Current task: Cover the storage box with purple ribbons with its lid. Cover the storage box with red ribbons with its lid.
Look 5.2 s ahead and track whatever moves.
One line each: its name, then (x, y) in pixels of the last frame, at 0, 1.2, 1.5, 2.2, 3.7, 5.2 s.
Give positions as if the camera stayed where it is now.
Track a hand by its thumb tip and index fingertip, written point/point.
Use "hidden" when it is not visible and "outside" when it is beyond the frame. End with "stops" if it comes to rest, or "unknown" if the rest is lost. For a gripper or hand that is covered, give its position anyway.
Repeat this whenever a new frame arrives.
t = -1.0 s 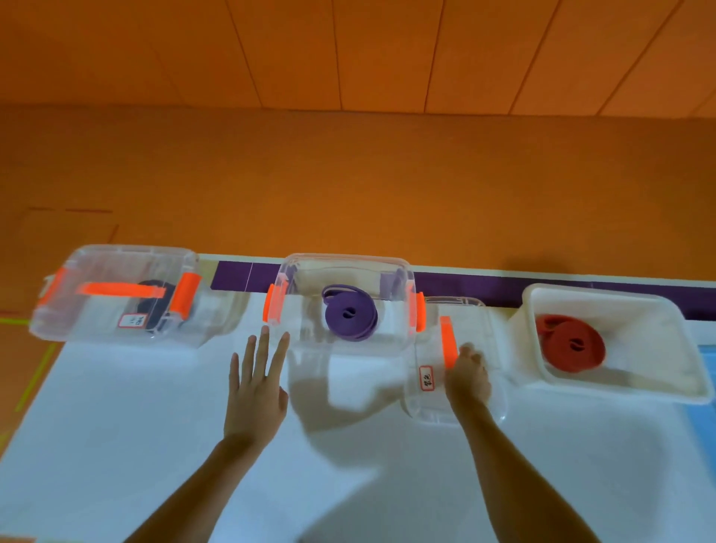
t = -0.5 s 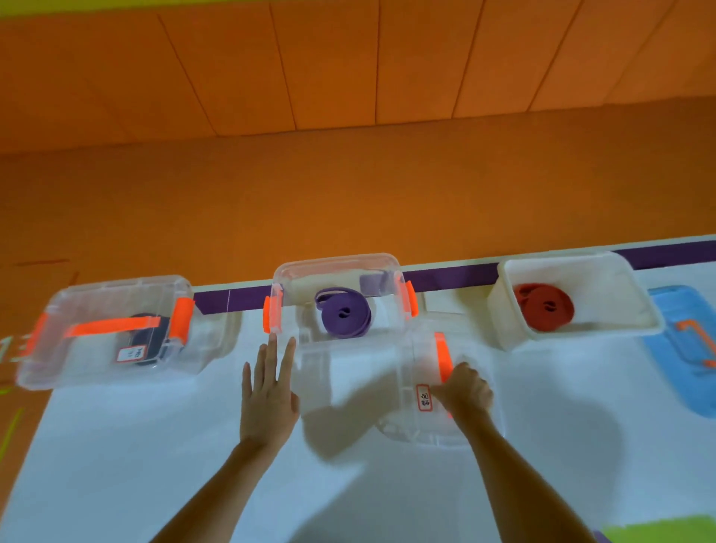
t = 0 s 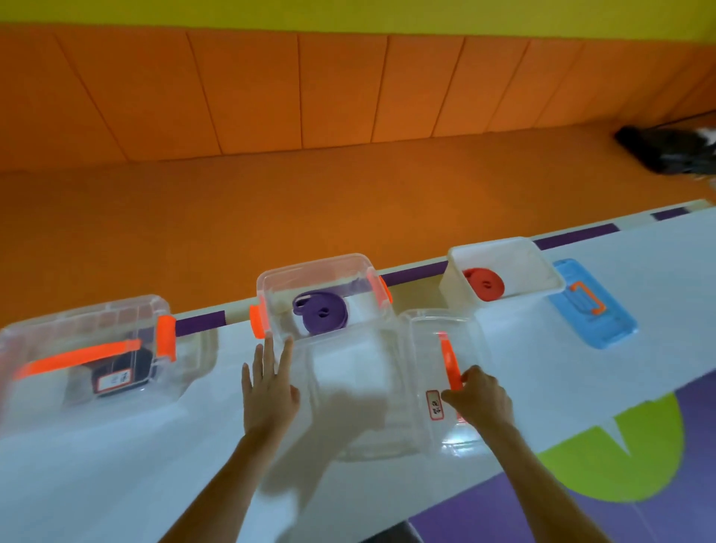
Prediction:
clear plastic lid with orange handle: (451, 381) (326, 299) (324, 303) (322, 301) (336, 294) (336, 294)
blue plastic lid with orange handle: (588, 302) (588, 302) (588, 302) (588, 302) (612, 293) (531, 265)
left hand: (285, 390)/(286, 342) (267, 303)/(257, 286) (268, 305)/(242, 316) (270, 306)/(254, 305) (505, 320)/(489, 295) (474, 280)/(458, 266)
right hand: (442, 395)/(462, 387) (355, 292)/(348, 287) (370, 287)/(386, 279) (372, 282)/(376, 282) (597, 306)/(595, 291) (537, 270)/(536, 248)

